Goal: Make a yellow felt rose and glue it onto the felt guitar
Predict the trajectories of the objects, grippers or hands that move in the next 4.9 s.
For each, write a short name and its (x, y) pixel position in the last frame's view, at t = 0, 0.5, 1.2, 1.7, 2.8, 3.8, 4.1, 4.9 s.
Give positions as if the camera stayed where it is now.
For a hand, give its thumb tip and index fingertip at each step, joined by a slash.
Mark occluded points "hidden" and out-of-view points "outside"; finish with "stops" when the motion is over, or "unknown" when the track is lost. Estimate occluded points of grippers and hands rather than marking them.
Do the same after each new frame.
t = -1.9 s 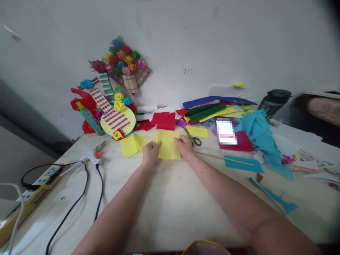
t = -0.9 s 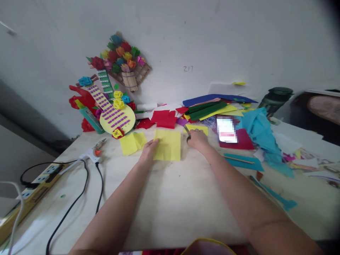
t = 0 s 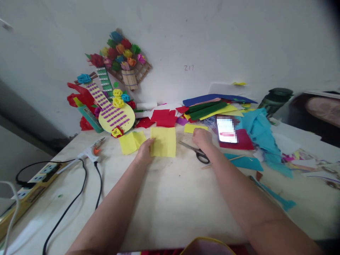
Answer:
short yellow felt sheet: (163, 142) (167, 147) (169, 154) stops
long creased yellow felt strip: (195, 128) (196, 129) (188, 128) (176, 134) (156, 142) (166, 144) (164, 142) (177, 145)
left hand: (155, 140)/(158, 138) (161, 142)/(155, 132) (175, 157)/(177, 147) (164, 140)/(167, 139) (161, 143)/(163, 141) (161, 141)/(160, 143) (158, 138)/(159, 141) (174, 149)/(175, 140)
right hand: (196, 136)/(194, 134) (201, 133)/(198, 134) (195, 128)/(192, 127) (179, 131)/(179, 131) (163, 146)/(161, 144) (171, 137)/(171, 133) (171, 141)/(169, 133) (174, 138)/(176, 128)

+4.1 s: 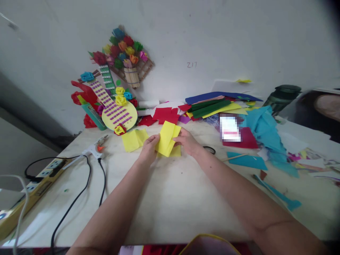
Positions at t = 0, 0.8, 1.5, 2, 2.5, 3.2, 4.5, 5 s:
long creased yellow felt strip: (167, 139) (178, 141) (170, 138) (169, 133) (168, 132) (165, 133) (164, 134) (174, 131)
left hand: (160, 136)/(161, 139) (176, 146)/(177, 138) (162, 136)/(166, 134) (160, 136)/(163, 133) (155, 132)/(161, 132) (164, 138)/(165, 135) (157, 136)/(158, 132) (158, 137)/(157, 134)
right hand: (173, 139)/(172, 130) (176, 136)/(178, 126) (179, 131)/(180, 126) (181, 130)/(181, 134) (181, 131)/(185, 120) (170, 136)/(171, 133) (178, 132)/(176, 135) (200, 128)/(195, 123)

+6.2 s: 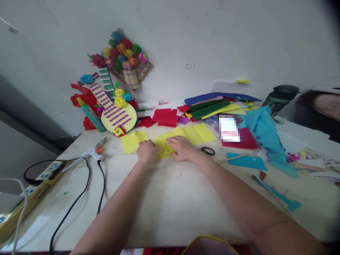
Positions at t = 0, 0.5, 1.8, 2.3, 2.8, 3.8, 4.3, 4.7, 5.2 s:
short yellow felt sheet: (165, 152) (166, 150) (134, 132) (152, 132) (162, 136) (164, 142) (162, 137) (163, 144) (163, 145)
left hand: (155, 145)/(154, 146) (157, 148)/(153, 148) (138, 132)/(134, 138) (149, 134)/(146, 138) (156, 138)/(153, 140) (156, 146)/(153, 150) (152, 141)/(149, 145) (154, 148)/(151, 152) (154, 150)/(151, 153)

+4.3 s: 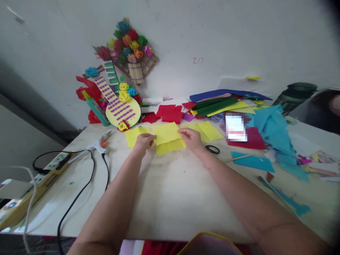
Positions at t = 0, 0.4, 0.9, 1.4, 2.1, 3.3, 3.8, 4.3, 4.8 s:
short yellow felt sheet: (166, 133) (167, 140) (167, 141) stops
left hand: (156, 137)/(152, 140) (158, 144)/(154, 147) (158, 146)/(154, 148) (157, 147)/(154, 149) (157, 148)/(155, 149) (156, 148)/(155, 149) (155, 148)/(154, 150) (156, 147)/(155, 149) (158, 145)/(156, 145)
right hand: (182, 135)/(178, 133) (179, 138)/(176, 138) (179, 139)/(176, 139) (178, 139)/(175, 140) (179, 140)/(175, 140) (178, 142)/(175, 142) (185, 138)/(181, 139) (171, 143)/(166, 134) (167, 152)/(165, 141)

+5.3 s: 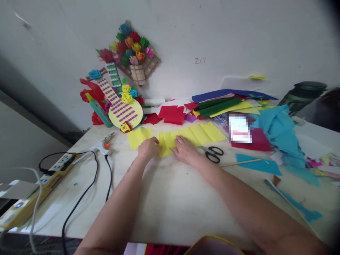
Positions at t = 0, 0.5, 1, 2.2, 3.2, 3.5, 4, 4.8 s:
left hand: (161, 147)/(158, 144) (162, 146)/(157, 144) (162, 145)/(158, 140) (163, 144)/(157, 141) (157, 140)/(156, 140) (157, 141)/(156, 139) (154, 144)/(156, 140) (160, 146)/(157, 149)
right hand: (172, 148)/(175, 139) (164, 150)/(162, 142) (165, 149)/(166, 140) (166, 148)/(162, 138) (162, 151)/(160, 144) (162, 152)/(160, 144) stops

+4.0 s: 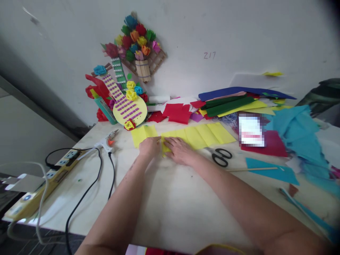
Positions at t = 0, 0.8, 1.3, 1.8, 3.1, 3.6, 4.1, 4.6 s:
left hand: (158, 142)/(160, 138) (163, 145)/(160, 148) (162, 148)/(161, 151) (161, 147)/(162, 146) (165, 143)/(159, 137) (164, 144)/(156, 136) (162, 145)/(157, 137) unknown

